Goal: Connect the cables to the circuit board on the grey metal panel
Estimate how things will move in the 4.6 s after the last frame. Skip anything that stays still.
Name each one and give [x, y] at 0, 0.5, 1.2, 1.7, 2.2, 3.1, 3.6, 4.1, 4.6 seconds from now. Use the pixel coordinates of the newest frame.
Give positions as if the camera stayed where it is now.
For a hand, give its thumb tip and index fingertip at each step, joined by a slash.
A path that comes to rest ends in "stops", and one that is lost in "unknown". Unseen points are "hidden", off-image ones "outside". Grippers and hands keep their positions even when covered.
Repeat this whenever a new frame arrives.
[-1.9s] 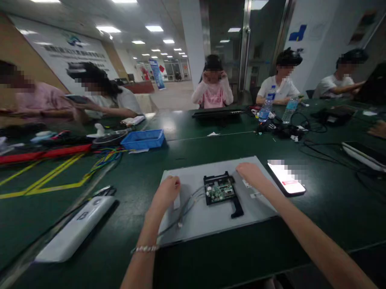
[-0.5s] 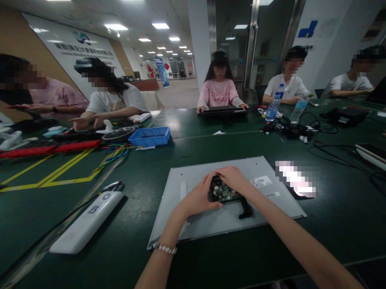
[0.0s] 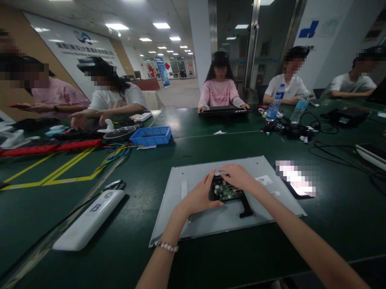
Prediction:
long white ribbon cable: [185, 189] [185, 189] [185, 189] [185, 189] [185, 189] [186, 195] [187, 199] [197, 207] [198, 207]
short white ribbon cable: [261, 182] [261, 182] [255, 181] [245, 187] [242, 187] hidden hidden [247, 193] [247, 193]
left hand: [222, 205]/[217, 170] [229, 205]/[225, 172] [237, 204]/[240, 183] [233, 199]/[241, 189] [241, 201]/[246, 192] [196, 182]/[198, 172] [185, 186]/[186, 187] [190, 195]/[193, 197] [193, 205]/[197, 202]
right hand: [223, 175]/[220, 173] [260, 179]/[256, 173] [255, 181]/[254, 180] [247, 187]/[248, 186] [247, 191]/[245, 188] [249, 183]/[247, 184] [246, 187]/[243, 189] [224, 218]/[212, 201] [210, 253]/[199, 221]

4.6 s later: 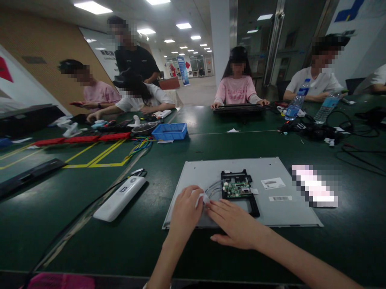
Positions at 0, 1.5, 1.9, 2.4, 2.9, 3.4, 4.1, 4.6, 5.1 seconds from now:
long white ribbon cable: [204, 198] [206, 199] [206, 197] [204, 191] [205, 192] [193, 183] stops
short white ribbon cable: [254, 191] [254, 191] [255, 190] [256, 190] [256, 187] [274, 178] [271, 182] stops
small white square connector: hidden hidden hidden hidden hidden hidden [230, 172] [253, 168] [253, 167]
left hand: [201, 196]/[205, 194] [208, 205]/[205, 192] [207, 204]/[205, 193] [212, 210]/[214, 201] [208, 209]/[213, 205] [193, 197]/[198, 195] [194, 198]/[197, 194] stops
right hand: [213, 242]/[206, 212] [227, 222]/[218, 205] [253, 185]/[246, 176] [261, 189]/[255, 183] [258, 192]/[254, 187] [273, 179]/[270, 173] [228, 173]/[225, 172] [259, 169]/[251, 168] [293, 174]/[299, 157]

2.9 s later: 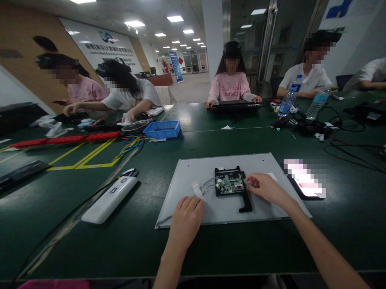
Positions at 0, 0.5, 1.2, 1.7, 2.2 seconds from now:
long white ribbon cable: [197, 190] [185, 182] stops
short white ribbon cable: [249, 184] [266, 174] [263, 178] stops
small white square connector: hidden hidden [223, 169] [246, 165] [246, 164]
left hand: [201, 207]/[205, 203] [185, 197]/[191, 194] [186, 197]/[190, 193] stops
right hand: [250, 188]/[246, 183] [264, 175]/[262, 169] [221, 171]/[218, 170] [251, 166]/[244, 165] [284, 170]/[290, 153]

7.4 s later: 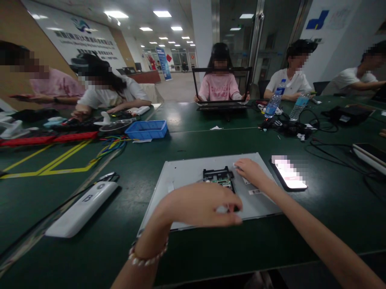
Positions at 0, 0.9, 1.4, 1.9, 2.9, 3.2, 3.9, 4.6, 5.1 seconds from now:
short white ribbon cable: [248, 179] [248, 179] [248, 179] [248, 179] [248, 179] [248, 178] [235, 186] stops
small white square connector: [235, 165] [233, 165] [211, 169] [210, 171] hidden hidden hidden hidden hidden
right hand: [238, 169]/[235, 167] [235, 166]/[232, 165] [213, 169]/[210, 169] [213, 172]/[210, 173] [253, 176]/[248, 171] [252, 177]/[250, 177] [238, 186]/[239, 183] [237, 186]/[238, 184] [237, 187]/[237, 189]

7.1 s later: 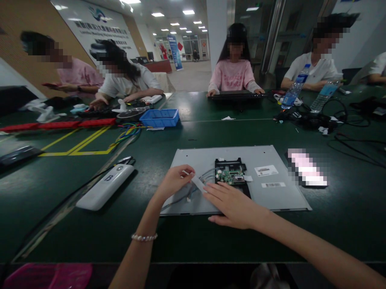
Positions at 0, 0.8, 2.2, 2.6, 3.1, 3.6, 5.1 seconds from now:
left hand: [195, 175]/[195, 175] [199, 187]/[201, 178] [198, 182]/[199, 179] [196, 179]/[198, 180] [194, 175]/[197, 177] [192, 172]/[195, 169] [199, 184]/[200, 179]
right hand: [210, 221]/[202, 196] [203, 220]/[199, 198] [201, 220]/[198, 201] [203, 219]/[199, 204] [204, 216]/[201, 205] [221, 187]/[214, 179] [207, 210]/[202, 196]

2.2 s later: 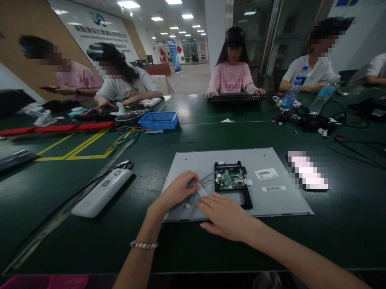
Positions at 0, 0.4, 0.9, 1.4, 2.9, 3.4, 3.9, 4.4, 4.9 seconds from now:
left hand: [198, 187]/[199, 184] [196, 183]/[198, 184] [194, 179]/[197, 182] [192, 177]/[195, 174] [199, 189]/[200, 184] [200, 190]/[200, 184] [201, 193]/[200, 184] [194, 177]/[196, 172] [191, 176]/[195, 176]
right hand: [201, 227]/[198, 207] [203, 226]/[199, 210] [205, 223]/[201, 211] [222, 192]/[214, 184] [207, 216]/[202, 202] [205, 220]/[201, 203] [206, 221]/[205, 211] [243, 174]/[236, 170] [250, 182]/[248, 178]

